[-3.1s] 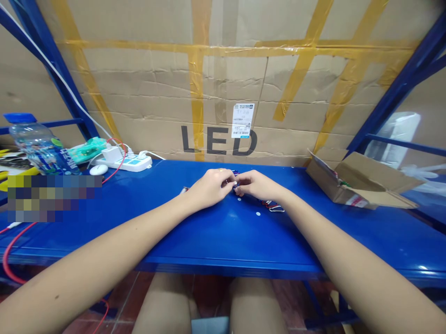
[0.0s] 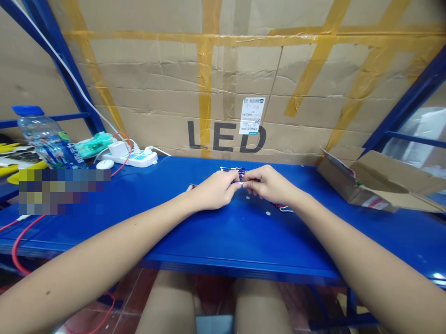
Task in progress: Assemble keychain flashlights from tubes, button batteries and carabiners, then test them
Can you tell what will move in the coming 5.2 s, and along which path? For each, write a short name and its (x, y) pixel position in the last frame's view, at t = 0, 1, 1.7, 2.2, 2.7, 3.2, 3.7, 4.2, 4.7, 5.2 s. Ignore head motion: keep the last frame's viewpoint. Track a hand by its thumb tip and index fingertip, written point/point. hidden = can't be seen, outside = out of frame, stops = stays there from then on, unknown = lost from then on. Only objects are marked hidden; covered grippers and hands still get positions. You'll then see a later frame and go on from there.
left hand: (242, 184)/(238, 189) (240, 183)/(238, 184) (238, 181)/(236, 191) (243, 183)/(238, 188) (240, 184)/(241, 186) (241, 183)/(241, 184) (243, 179)/(236, 181) (241, 180)/(238, 181) (240, 181)/(241, 186) (240, 176)/(240, 178)

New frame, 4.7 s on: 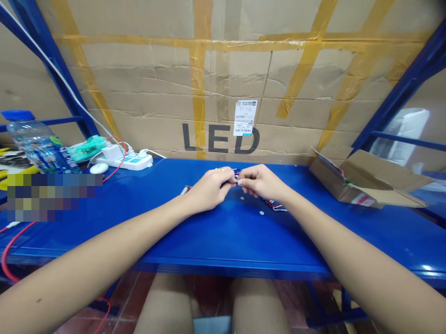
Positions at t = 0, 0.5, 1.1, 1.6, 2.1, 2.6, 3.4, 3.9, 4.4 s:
blue flashlight tube: (232, 182) (231, 178) (232, 180) (233, 177) (227, 170) hidden hidden hidden hidden
small flashlight end cap: (238, 183) (238, 179) (237, 181) (238, 178) (255, 170) hidden hidden hidden hidden
left hand: (233, 182)/(234, 187) (234, 177)/(233, 179) (231, 180)/(233, 183) (232, 177)/(234, 181) (228, 171)/(234, 171) (232, 180)/(238, 182) (231, 188)/(235, 187) (224, 187)/(227, 191) (221, 183)/(221, 184)
right hand: (237, 183)/(243, 189) (243, 178)/(243, 187) (240, 180)/(243, 189) (239, 177)/(244, 186) (256, 174)/(254, 179) (253, 189)/(252, 192) (260, 179)/(260, 182) (275, 163)/(277, 167) (273, 166)/(274, 171)

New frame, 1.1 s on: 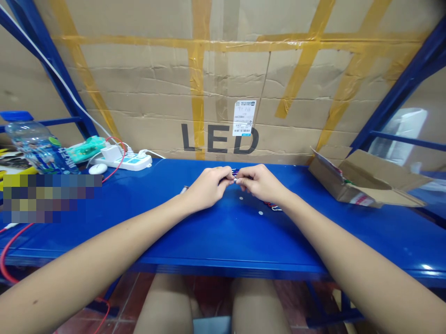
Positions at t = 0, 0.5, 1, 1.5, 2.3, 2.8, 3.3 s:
blue flashlight tube: (231, 180) (232, 177) (226, 170) hidden hidden hidden hidden
small flashlight end cap: (236, 181) (237, 178) (254, 171) hidden hidden hidden hidden
left hand: (230, 180)/(232, 184) (231, 177)/(233, 181) (227, 171)/(233, 171) (231, 180)/(237, 182) (230, 188)/(234, 187) (223, 187)/(226, 192) (221, 183)/(220, 184)
right hand: (239, 181)/(242, 189) (238, 177)/(242, 186) (255, 174)/(253, 179) (252, 189)/(251, 193) (259, 179)/(259, 182) (274, 163)/(276, 167) (272, 167)/(273, 171)

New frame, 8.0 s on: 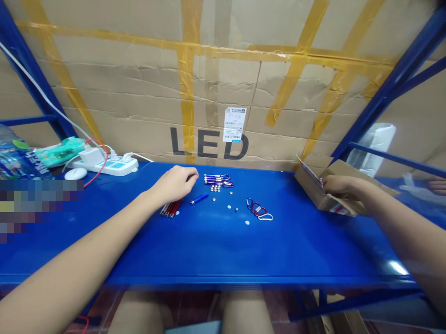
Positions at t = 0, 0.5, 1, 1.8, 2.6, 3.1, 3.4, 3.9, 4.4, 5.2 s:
blue flashlight tube: (200, 199) (200, 199) (200, 199) (209, 193) (215, 191) (211, 195) (218, 189) (235, 184) (228, 188) (228, 191)
small flashlight end cap: hidden hidden (221, 183) (234, 186) (232, 186) (232, 202) stops
silver button battery: (214, 199) (214, 199) (214, 199) (214, 199) (214, 199) (214, 199) (214, 199) (214, 199) (215, 191) (225, 190)
left hand: (196, 176)/(199, 181) (195, 177)/(199, 181) (206, 189)/(207, 193) (212, 193)/(213, 192) (216, 188)/(221, 188) (214, 198)/(215, 194) (220, 192)/(214, 187) (215, 193)/(215, 195) (212, 194)/(214, 197) (221, 189)/(226, 190)

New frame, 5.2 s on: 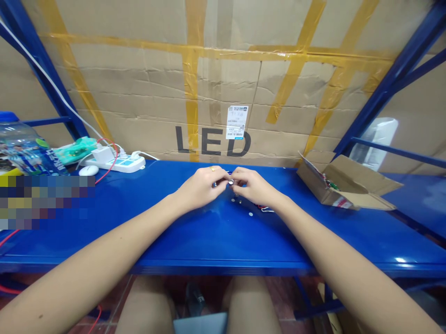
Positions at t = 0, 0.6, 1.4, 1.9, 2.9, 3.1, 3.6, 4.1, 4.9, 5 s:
blue flashlight tube: (232, 182) (241, 175) (237, 179) (234, 184) (239, 176) (238, 178) (235, 182) (226, 174) stops
small flashlight end cap: (237, 194) (237, 194) (237, 194) (237, 194) (237, 194) (237, 194) (237, 194) (237, 194) (237, 176) (236, 176)
silver button battery: (240, 201) (240, 201) (240, 201) (240, 201) (234, 183) (232, 179) hidden hidden hidden hidden
left hand: (226, 181)/(230, 182) (235, 186)/(234, 191) (228, 179)/(227, 181) (233, 181)/(234, 185) (235, 201)/(235, 207) (232, 184)/(232, 189) (234, 178)/(238, 179) (228, 170)/(229, 171) (234, 178)/(236, 179) (234, 179)/(235, 179)
right hand: (235, 186)/(228, 188) (245, 179)/(241, 180) (239, 183)/(236, 185) (235, 187)/(231, 188) (239, 180)/(240, 184) (239, 182)/(238, 185) (233, 184)/(233, 188) (239, 187)/(232, 189) (237, 175)/(239, 175) (236, 177)/(237, 177)

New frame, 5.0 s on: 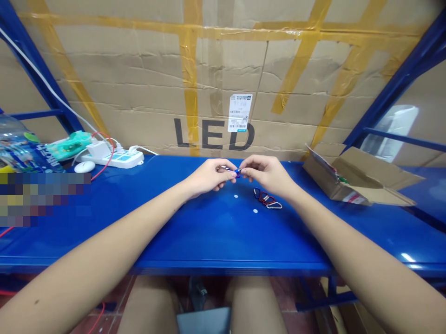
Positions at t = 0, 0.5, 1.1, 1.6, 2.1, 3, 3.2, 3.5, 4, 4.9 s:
left hand: (237, 174)/(239, 174) (236, 169)/(232, 180) (239, 175)/(237, 178) (241, 173)/(238, 176) (240, 175)/(236, 179) (236, 171)/(235, 178) (238, 175)/(235, 178) (240, 178)/(235, 180) (238, 173)/(239, 175) (241, 177)/(241, 177)
right hand: (240, 172)/(241, 172) (240, 173)/(238, 178) (239, 177)/(244, 185) (242, 173)/(245, 182) (243, 175)/(247, 184) (244, 173)/(244, 182) (244, 175)/(245, 185) (244, 177)/(248, 187) stops

